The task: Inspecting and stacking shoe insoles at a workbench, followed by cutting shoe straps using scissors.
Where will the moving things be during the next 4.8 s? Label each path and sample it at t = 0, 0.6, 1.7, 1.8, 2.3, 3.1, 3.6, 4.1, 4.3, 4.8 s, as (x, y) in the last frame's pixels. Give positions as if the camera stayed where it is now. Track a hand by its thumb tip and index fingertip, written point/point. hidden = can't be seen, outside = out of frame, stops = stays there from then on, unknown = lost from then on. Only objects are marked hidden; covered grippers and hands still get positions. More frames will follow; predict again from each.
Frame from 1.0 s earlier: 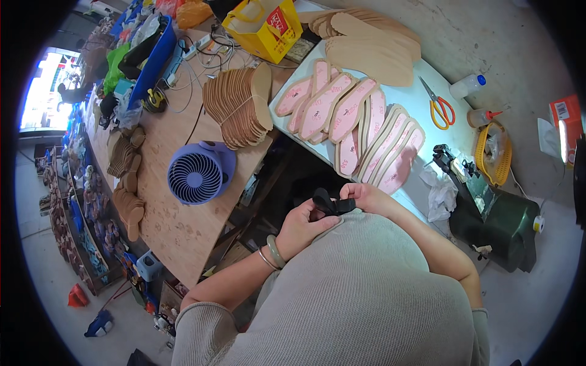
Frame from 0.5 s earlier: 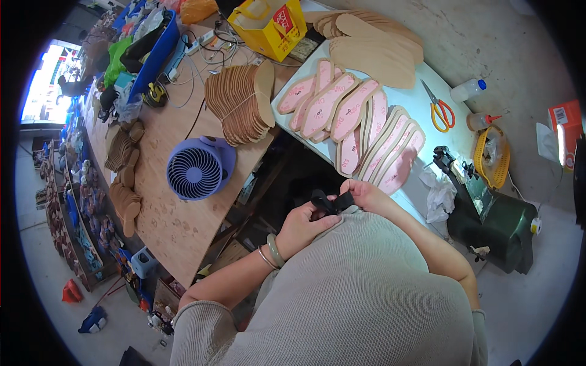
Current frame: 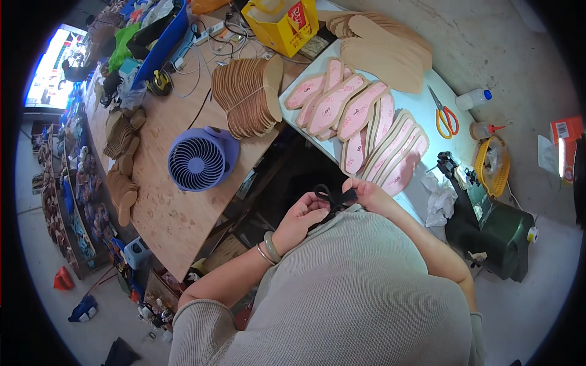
black strap: (335, 199) (336, 202) (339, 199) (339, 199) (343, 195) (338, 186) (336, 177) (340, 188) (342, 189) (345, 192)
left hand: (325, 212)/(327, 200) (325, 209)/(327, 196) (330, 209)/(336, 205) (330, 209)/(337, 206) (333, 207)/(340, 202) (337, 180)/(323, 177) (332, 154)/(325, 166) (330, 204)/(330, 206) (329, 207)/(333, 209) (325, 203)/(334, 200)
right hand: (346, 203)/(343, 193) (347, 204)/(339, 196) (348, 190)/(343, 190) (349, 189)/(344, 189) (351, 186)/(349, 186) (341, 186)/(340, 173) (350, 184)/(354, 171) (350, 190)/(354, 179) (350, 193)/(354, 181) (349, 199)/(346, 185)

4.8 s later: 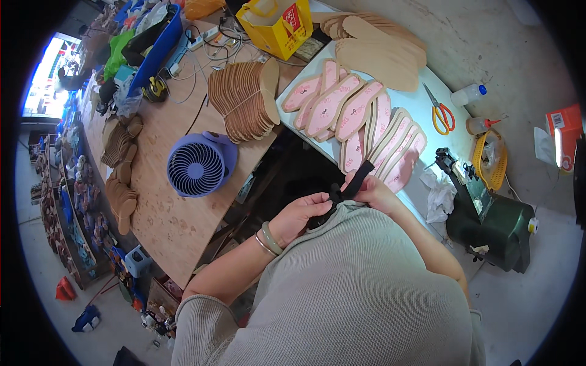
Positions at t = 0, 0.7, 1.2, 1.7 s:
left hand: (327, 203)/(336, 201) (324, 206)/(326, 206) (321, 203)/(326, 201) (323, 207)/(324, 207)

